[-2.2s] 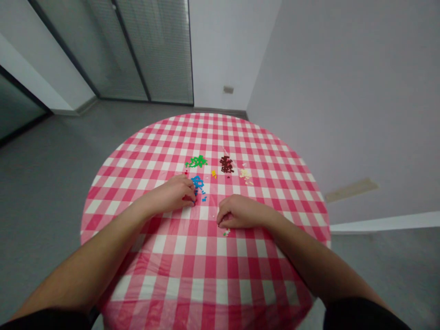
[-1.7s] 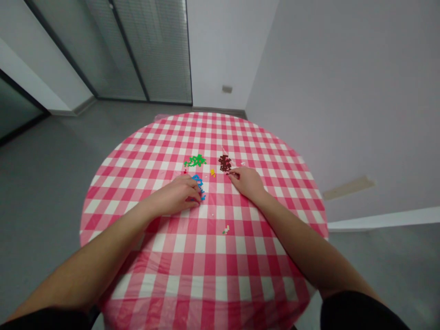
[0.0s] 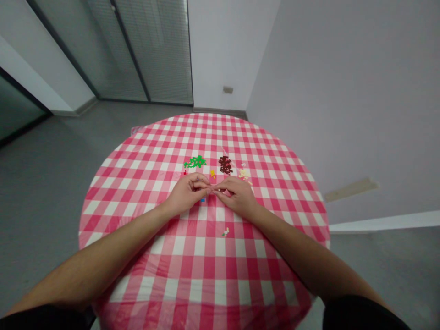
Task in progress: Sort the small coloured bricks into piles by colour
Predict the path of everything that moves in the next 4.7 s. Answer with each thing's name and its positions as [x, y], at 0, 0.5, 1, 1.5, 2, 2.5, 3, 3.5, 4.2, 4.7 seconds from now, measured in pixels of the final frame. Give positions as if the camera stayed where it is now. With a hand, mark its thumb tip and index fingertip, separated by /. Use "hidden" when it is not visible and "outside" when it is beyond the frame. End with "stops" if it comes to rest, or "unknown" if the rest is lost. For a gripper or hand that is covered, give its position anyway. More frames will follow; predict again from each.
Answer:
left hand: [215, 191]/[208, 186] [213, 195]/[213, 191] [210, 199]/[213, 200] [217, 213]/[220, 213] [228, 233]/[228, 233] [220, 211]/[226, 204] [220, 201]/[224, 193] [217, 197]/[223, 186] [217, 200]/[222, 200] [215, 201]/[221, 203]
right hand: [213, 191]/[211, 190] [227, 178]/[225, 179] [250, 165]/[248, 164] [251, 166]/[249, 165] [252, 166]/[249, 163] [244, 167]/[241, 165] [223, 199]/[223, 197] [218, 199]/[226, 192] [253, 169]/[255, 169] [253, 165]/[251, 165]

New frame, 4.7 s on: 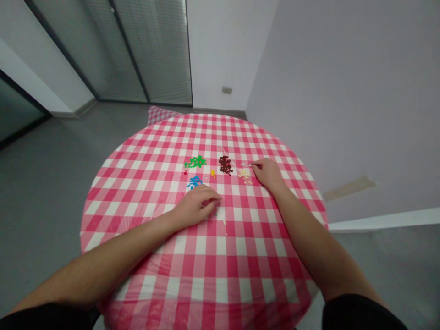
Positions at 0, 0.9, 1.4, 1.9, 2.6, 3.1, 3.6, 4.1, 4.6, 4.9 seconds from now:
left hand: [215, 200]/[222, 202] [219, 213]/[218, 217] [182, 164]/[182, 168] stops
right hand: [253, 165]/[251, 164] [251, 165]/[249, 162] [227, 210]/[221, 212] unknown

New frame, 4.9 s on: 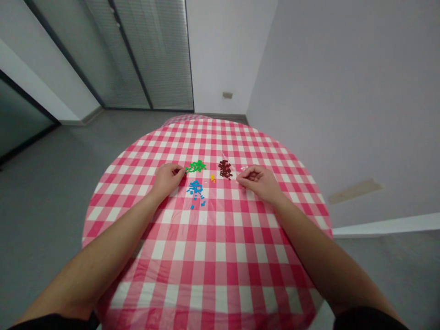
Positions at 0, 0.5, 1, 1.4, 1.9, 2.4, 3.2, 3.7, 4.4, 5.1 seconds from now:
small bunch of white bricks: [244, 168] [244, 168] [244, 168] [244, 168] [245, 167] [246, 167] [279, 165] [290, 166] stops
right hand: [235, 181]/[241, 180] [242, 184]/[250, 182] [244, 186]/[242, 189] [255, 171]/[252, 169] [240, 168]/[239, 166] [241, 166]/[242, 169] [276, 163]/[276, 167] [286, 164]/[287, 168] [241, 185]/[241, 172] [239, 175]/[237, 175]

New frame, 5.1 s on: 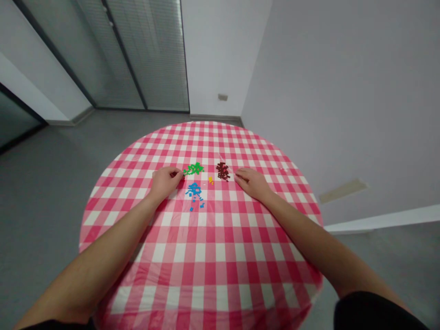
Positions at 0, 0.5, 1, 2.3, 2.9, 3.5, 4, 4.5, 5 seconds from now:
pile of dark brown bricks: [223, 171] [223, 171] [223, 171] [223, 171] [223, 171] [223, 171] [223, 174] [234, 179] [229, 179]
pile of cream bricks: [242, 179] [255, 173] [260, 172] [259, 169] [268, 164] [272, 167] stops
right hand: [236, 177]/[234, 176] [251, 169]/[251, 175] [278, 162]/[281, 161] [250, 168]/[252, 166] [264, 161]/[264, 166] [227, 183]/[229, 162] [214, 176]/[212, 171] [226, 178]/[222, 178] [218, 182]/[216, 169]

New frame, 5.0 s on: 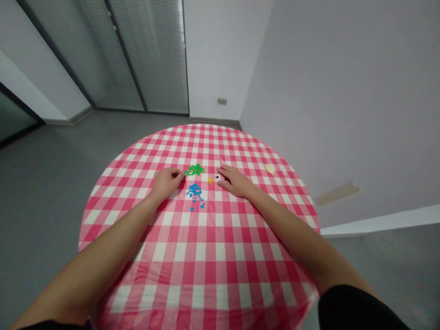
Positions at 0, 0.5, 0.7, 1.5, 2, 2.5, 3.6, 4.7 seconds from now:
pile of dark brown bricks: [228, 181] [230, 181] [239, 183] [286, 187] [290, 185] stops
left hand: [183, 173]/[184, 177] [183, 173]/[183, 178] [183, 174]/[183, 178] [183, 173]/[183, 177] [183, 173]/[183, 176] [183, 173]/[183, 177] [180, 172]/[182, 176] [176, 166]/[175, 164]
right hand: [218, 183]/[216, 171] [221, 180]/[216, 181] [230, 180]/[225, 180] [278, 184]/[273, 184] [280, 184]/[282, 178] [281, 179]/[279, 179] [223, 176]/[222, 180] [212, 203]/[211, 181]

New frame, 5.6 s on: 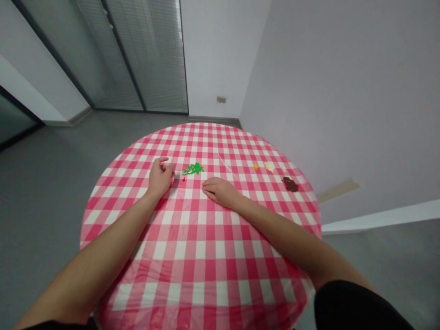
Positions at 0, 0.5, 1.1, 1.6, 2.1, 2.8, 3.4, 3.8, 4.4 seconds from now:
pile of green bricks: [195, 169] [195, 169] [195, 169] [195, 169] [188, 171] [194, 170] [198, 171] [238, 178] [256, 181]
pile of blue bricks: [212, 192] [254, 187] [275, 184] stops
right hand: [203, 191]/[202, 195] [245, 183]/[241, 185] [266, 178]/[263, 180] [210, 188]/[210, 172] [178, 175]/[176, 172] [191, 160]/[188, 162] [190, 171]/[189, 175] [228, 176]/[225, 178] [247, 179]/[243, 180]

